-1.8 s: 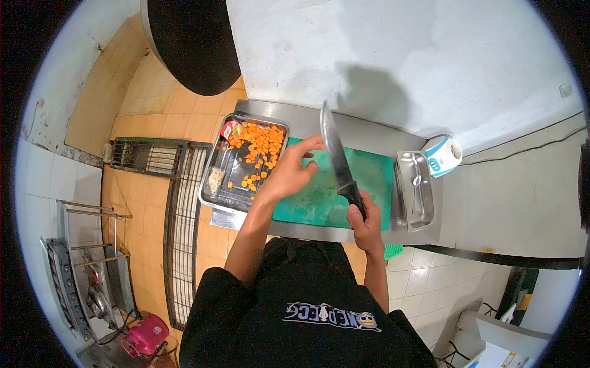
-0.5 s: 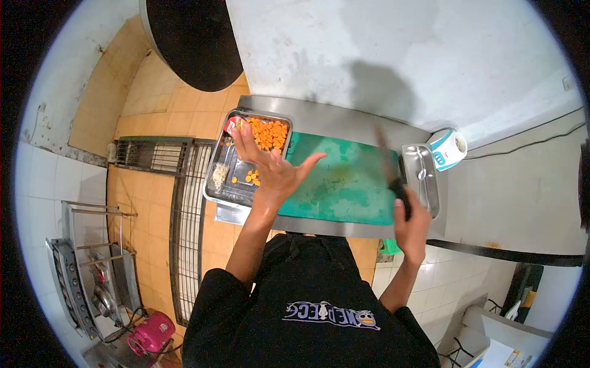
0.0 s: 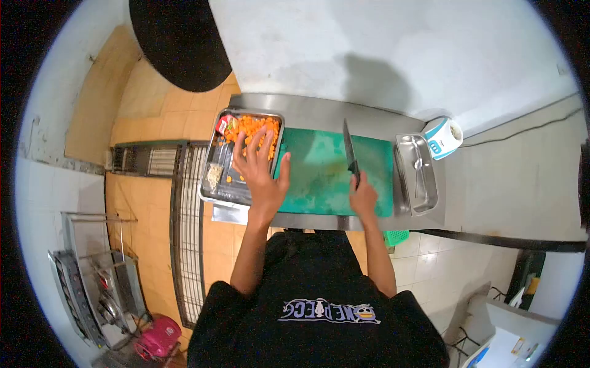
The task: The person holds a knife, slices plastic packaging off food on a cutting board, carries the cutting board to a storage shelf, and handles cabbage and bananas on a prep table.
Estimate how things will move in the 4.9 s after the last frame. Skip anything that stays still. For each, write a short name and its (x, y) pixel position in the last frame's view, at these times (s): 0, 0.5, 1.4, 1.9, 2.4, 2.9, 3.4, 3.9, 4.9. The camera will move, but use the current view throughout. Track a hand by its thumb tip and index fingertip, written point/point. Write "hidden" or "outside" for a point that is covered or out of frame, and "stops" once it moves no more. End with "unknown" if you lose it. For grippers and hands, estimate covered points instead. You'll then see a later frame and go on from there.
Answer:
black-handled kitchen knife: (351, 155) (332, 180) (329, 197) (359, 182) (337, 203) (346, 206) (349, 206) (357, 200) (334, 203)
left hand: (286, 154)/(272, 132) (303, 179)/(302, 171) (301, 220)/(302, 200) (306, 219)/(308, 192) (329, 215)/(332, 187) (334, 215)/(336, 185) (331, 208)/(332, 179) (315, 208)/(307, 179) (307, 220)/(307, 199)
right hand: (352, 178)/(360, 175) (338, 201)/(343, 194) (340, 220)/(339, 203) (364, 209)/(368, 193) (350, 228)/(349, 211) (359, 229)/(356, 216) (367, 229)/(362, 217) (367, 229)/(371, 214) (343, 228)/(348, 214)

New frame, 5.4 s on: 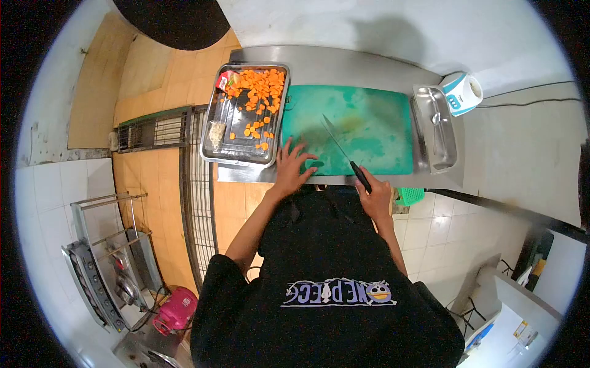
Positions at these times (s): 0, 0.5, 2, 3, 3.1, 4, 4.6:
black-handled kitchen knife: (348, 156) (345, 176) (360, 128) (382, 125) stops
left hand: (314, 168)/(313, 159) (311, 171)/(305, 165) (318, 153)/(319, 146) (345, 127)/(333, 103) (330, 124)/(318, 105) (265, 136)/(263, 129) (263, 134)/(263, 131)
right hand: (357, 182)/(362, 167) (362, 197)/(361, 182) (365, 158)/(372, 143) (355, 112)/(337, 103) (344, 126)/(322, 118) (346, 131)/(345, 121) (355, 139)/(350, 132)

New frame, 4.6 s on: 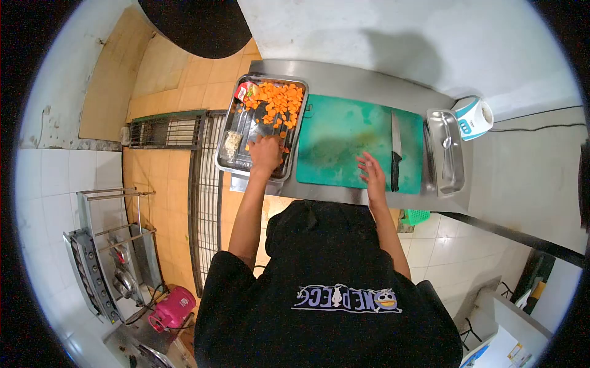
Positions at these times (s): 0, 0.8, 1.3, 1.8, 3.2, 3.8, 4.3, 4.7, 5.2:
black-handled kitchen knife: (396, 149) (396, 150) (389, 153) (382, 156) (384, 155) (389, 170) (419, 202) (453, 244) (469, 252)
left hand: (278, 148)/(279, 145) (275, 149)/(270, 148) (283, 152)/(281, 144) (281, 155)/(279, 152) (280, 148)/(278, 149) (341, 163)/(343, 159) (404, 196)/(404, 189) (452, 229)/(450, 229) (475, 261)/(471, 263)
right hand: (368, 161)/(364, 153) (386, 182)/(392, 168) (378, 186)/(383, 171) (373, 190)/(377, 175) (374, 188)/(377, 174) (388, 199)/(396, 185) (422, 227)/(411, 216) (450, 255)/(441, 253) (466, 258)/(460, 253)

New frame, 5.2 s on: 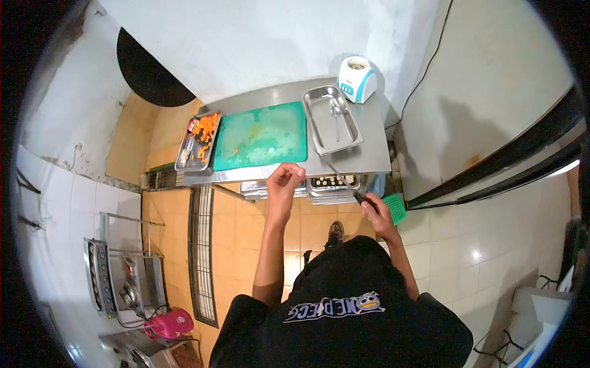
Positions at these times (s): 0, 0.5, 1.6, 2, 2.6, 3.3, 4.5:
black-handled kitchen knife: (350, 188) (384, 245) (492, 248) (497, 260) (507, 271) (501, 321) hidden
left hand: (301, 169)/(301, 174) (376, 253)/(369, 243) (492, 234)/(489, 235) (500, 251)/(496, 249) (512, 270)/(506, 267) (503, 324)/(498, 321) unknown
right hand: (363, 202)/(359, 201) (395, 265)/(398, 254) (495, 265)/(500, 255) (500, 274)/(504, 264) (507, 288)/(510, 278) (500, 334)/(503, 326) unknown

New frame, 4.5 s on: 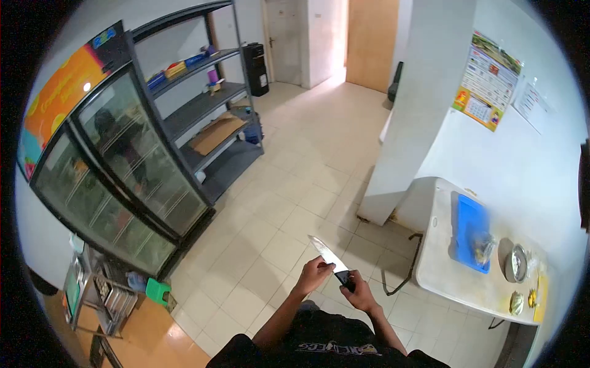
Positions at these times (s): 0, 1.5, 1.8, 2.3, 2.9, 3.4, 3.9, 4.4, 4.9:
black-handled kitchen knife: (335, 263) (487, 267) (489, 268) (523, 280) (527, 291) (533, 294) (548, 295) stops
left hand: (333, 264)/(331, 264) (489, 266)/(486, 269) (493, 269)/(490, 271) (523, 282)/(523, 271) (528, 292)/(529, 285) (530, 301)/(532, 295) (546, 299)/(547, 295) stops
right hand: (342, 288)/(349, 276) (482, 283)/(482, 287) (485, 283)/(483, 286) (519, 290)/(517, 296) (524, 306)/(522, 310) (529, 307)/(527, 310) (546, 304)/(544, 307) stops

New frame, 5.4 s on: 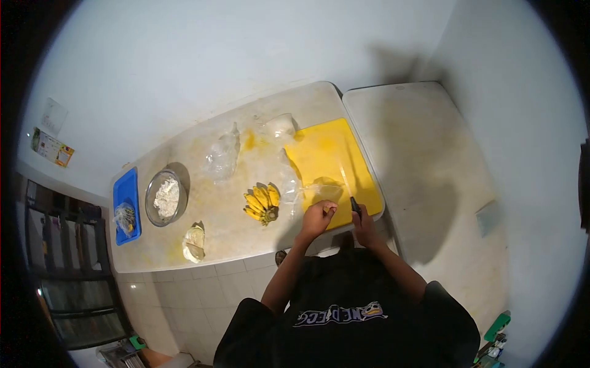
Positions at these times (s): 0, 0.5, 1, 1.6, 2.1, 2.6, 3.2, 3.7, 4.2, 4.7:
black-handled kitchen knife: (350, 191) (366, 197) (360, 197) (354, 197) (343, 201) (332, 202) (330, 204) (344, 202) (361, 197) (343, 200)
left hand: (335, 210)/(334, 206) (350, 189)/(347, 189) (349, 190)/(347, 189) (346, 191)/(344, 190) (336, 193)/(335, 193) (327, 195)/(326, 195) (322, 196)/(321, 196) (336, 191)/(335, 191) (352, 186)/(351, 186) (335, 192)/(333, 192)
right hand: (353, 212)/(354, 209) (375, 216)/(375, 208) (367, 218)/(367, 201) (361, 220)/(360, 203) (349, 223)/(350, 206) (338, 225)/(339, 207) (336, 225)/(336, 208) (350, 223)/(352, 205) (367, 220)/(369, 202) (352, 224)/(351, 207)

